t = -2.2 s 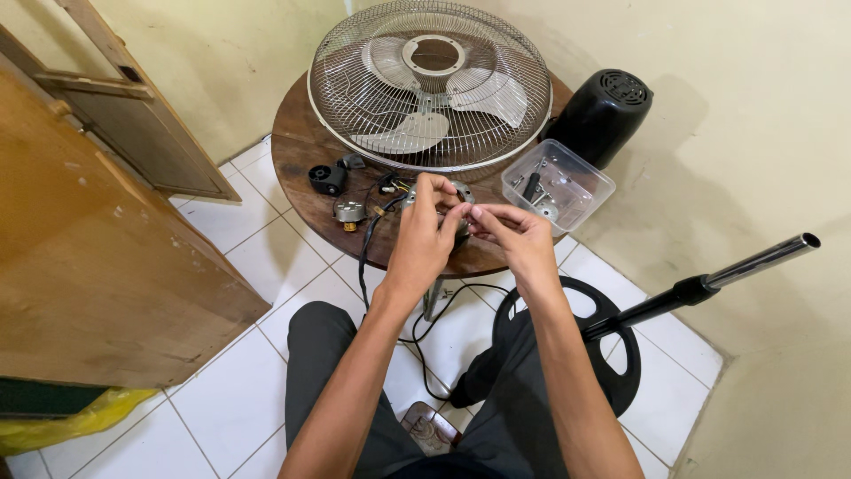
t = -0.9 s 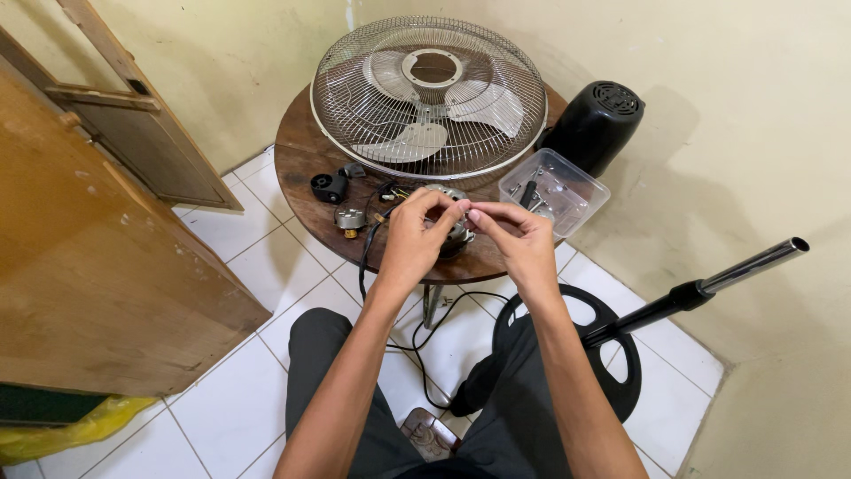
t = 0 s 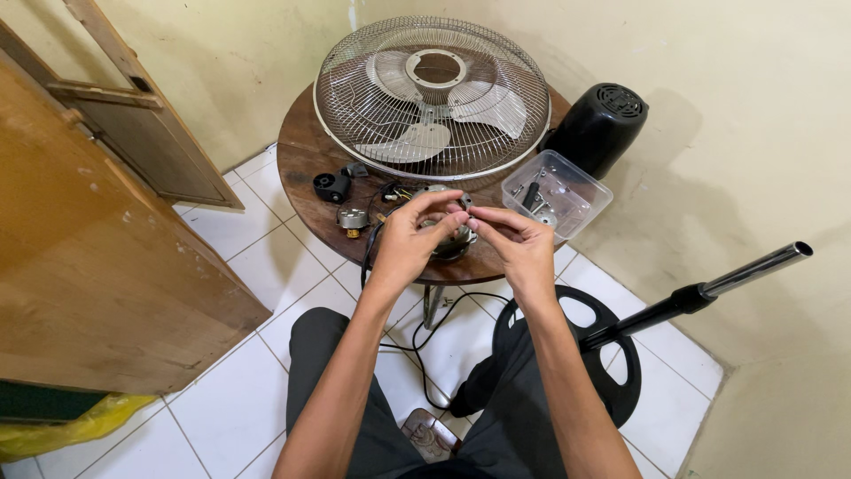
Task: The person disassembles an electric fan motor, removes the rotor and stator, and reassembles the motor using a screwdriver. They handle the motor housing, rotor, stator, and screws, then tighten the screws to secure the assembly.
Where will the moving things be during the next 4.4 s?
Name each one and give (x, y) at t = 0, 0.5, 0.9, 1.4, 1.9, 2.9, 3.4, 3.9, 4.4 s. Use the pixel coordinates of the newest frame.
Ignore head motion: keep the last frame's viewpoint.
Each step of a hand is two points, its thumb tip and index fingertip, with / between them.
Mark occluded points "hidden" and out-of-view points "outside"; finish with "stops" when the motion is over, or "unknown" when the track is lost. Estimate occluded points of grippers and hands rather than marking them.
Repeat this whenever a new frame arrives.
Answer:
left hand: (458, 220)/(458, 199) (465, 217)/(467, 204) (471, 211)/(467, 209) (476, 204)/(469, 205) (478, 203)/(467, 212) (473, 215)/(479, 203) (470, 198)/(459, 224) (471, 205)/(466, 221) (468, 207)/(461, 216)
right hand: (474, 225)/(474, 207) (480, 222)/(480, 203) (482, 222)/(484, 200) (491, 212)/(485, 201) (481, 228)/(481, 200) stops

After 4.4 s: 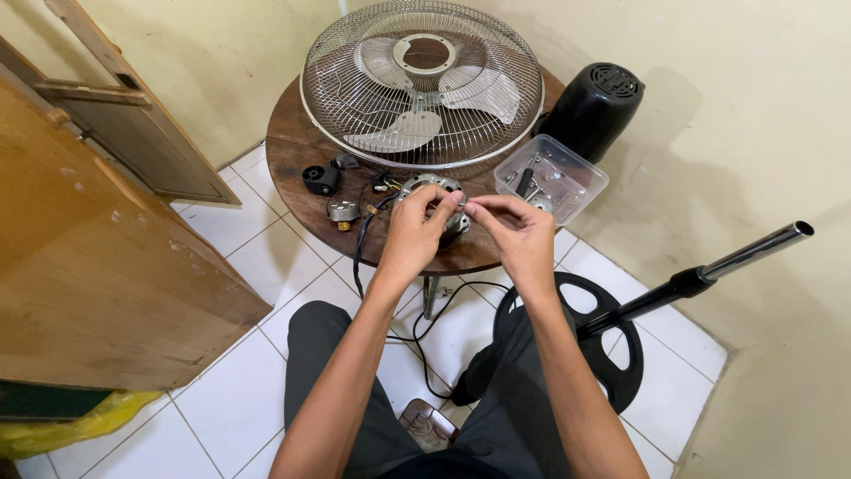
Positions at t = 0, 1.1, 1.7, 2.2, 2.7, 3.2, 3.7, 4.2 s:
silver motor screw: (463, 204) hidden (452, 219) (472, 227) (471, 228) (470, 229) (470, 231) hidden
small metal nut: (467, 205) (472, 227) hidden hidden hidden hidden hidden hidden
left hand: (459, 195)/(453, 204) (462, 212)/(462, 202) (445, 221)/(446, 211) (464, 227)/(475, 215) (470, 227)/(470, 219) (465, 232)/(473, 210) (459, 244)/(465, 225) (468, 237)/(475, 212)
right hand: (473, 210)/(473, 197) (480, 229)/(478, 218) (473, 237)/(472, 223) (474, 239)/(470, 226) (474, 240)/(470, 227) (474, 240)/(470, 226) (478, 238)/(476, 225) (484, 232)/(480, 221)

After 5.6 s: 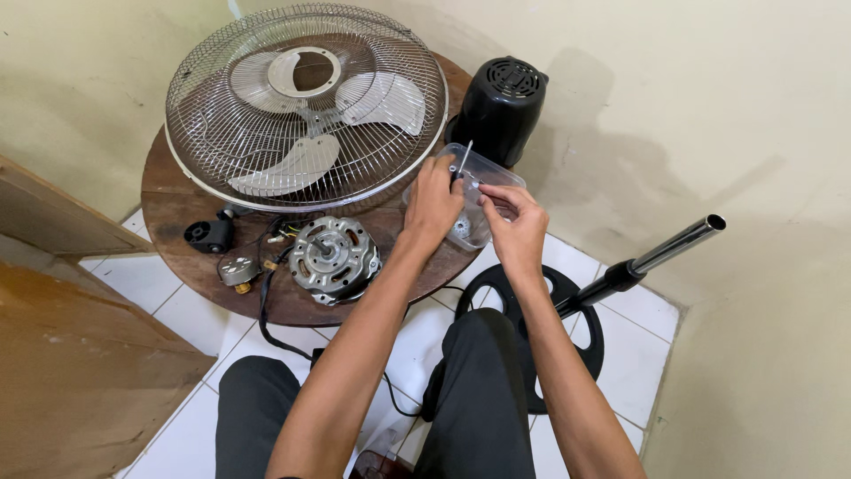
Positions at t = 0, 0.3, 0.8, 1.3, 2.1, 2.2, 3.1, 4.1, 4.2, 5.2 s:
black-handled screwdriver: (457, 172) (442, 173) (351, 262) hidden hidden hidden hidden (350, 253) (349, 252) (327, 239)
small metal nut: (479, 192) (446, 237) hidden hidden hidden hidden hidden hidden hidden hidden
left hand: (460, 180)/(450, 153) (448, 166)/(449, 143) (341, 280)/(351, 256) (350, 289)/(350, 274) (366, 291)/(366, 262) (366, 291)/(366, 263) (365, 259)/(367, 249) (352, 264)/(356, 235) (360, 253)/(352, 232) (341, 246)/(344, 207)
right hand: (484, 199)/(482, 186) (453, 244)/(448, 230) (399, 275)/(398, 263) (396, 274)/(393, 261) (395, 275)/(389, 264) (395, 275)/(389, 264) (400, 259)/(394, 255) (399, 264)/(393, 256) stops

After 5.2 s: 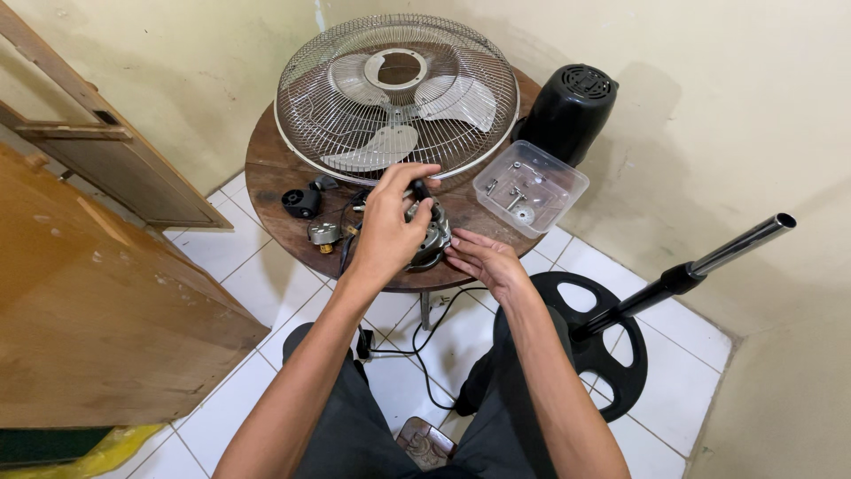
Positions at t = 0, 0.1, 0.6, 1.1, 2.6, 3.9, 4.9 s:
black-handled screwdriver: (422, 193) (424, 193) (433, 199) (431, 214) (427, 201) (439, 216) (436, 206)
left hand: (432, 201)/(439, 167) (438, 198)/(440, 162) (440, 206)/(439, 177) (438, 201)/(433, 186) (431, 198)/(429, 167) (448, 210)/(460, 189) (446, 210)/(443, 187)
right hand: (457, 242)/(453, 232) (457, 241)/(453, 233) (458, 243)/(454, 234) (461, 240)/(453, 234) (473, 235)/(465, 230) (466, 245)/(467, 228) (458, 245)/(453, 241)

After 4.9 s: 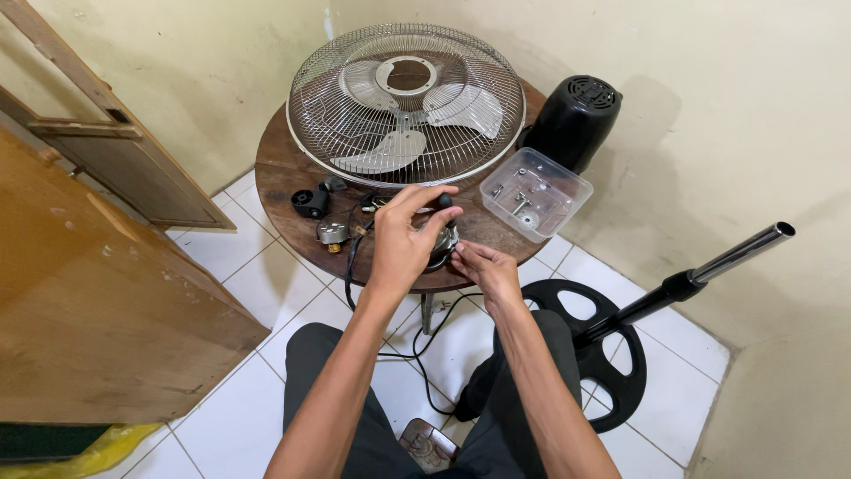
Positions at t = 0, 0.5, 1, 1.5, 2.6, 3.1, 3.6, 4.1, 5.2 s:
left hand: (455, 211)/(453, 188) (455, 209)/(451, 182) (456, 210)/(447, 183) (443, 206)/(440, 175) (449, 206)/(452, 203) (425, 171)/(428, 218) (429, 184)/(437, 198) (420, 174)/(430, 213) (450, 191)/(448, 225)
right hand: (463, 247)/(458, 243) (462, 249)/(456, 245) (461, 248)/(455, 245) (457, 256)/(457, 248) (457, 256)/(453, 252) (454, 261)/(450, 255) (456, 258)/(453, 253) (456, 258)/(452, 253) (463, 259)/(458, 251)

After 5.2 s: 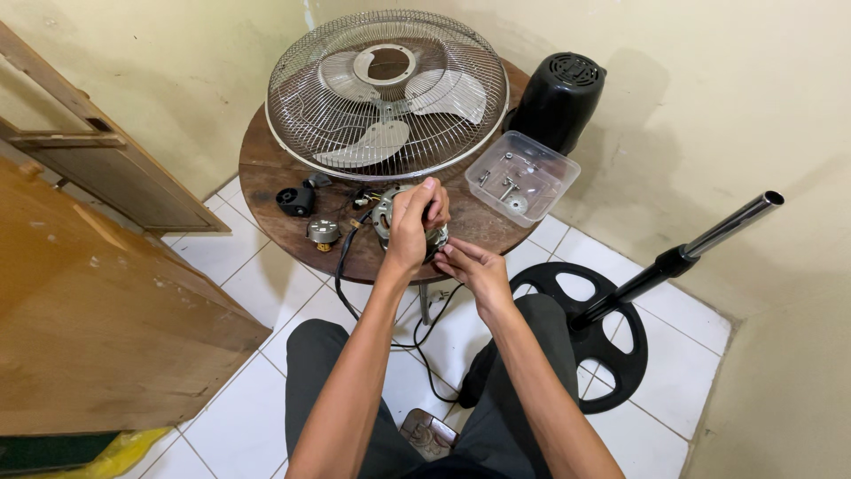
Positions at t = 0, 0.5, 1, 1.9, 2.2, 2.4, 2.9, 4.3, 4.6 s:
black-handled screwdriver: (428, 213) hidden hidden (414, 205) (409, 219) (411, 220) (415, 202) (465, 188) (467, 187)
left hand: (429, 181)/(429, 215) (430, 187)/(425, 229) (426, 165)/(442, 202) (415, 167)/(407, 209) (369, 156)/(384, 195) (356, 162)/(370, 197) (360, 159)/(397, 185) (484, 189)/(468, 168) (483, 192)/(470, 169)
right hand: (451, 248)/(446, 240) (448, 246)/(445, 239) (445, 251)/(443, 239) (435, 254)/(437, 243) (432, 257)/(445, 230) (426, 255)/(441, 225) (461, 226)/(469, 201) (503, 185)/(486, 168) (496, 196)/(483, 182)

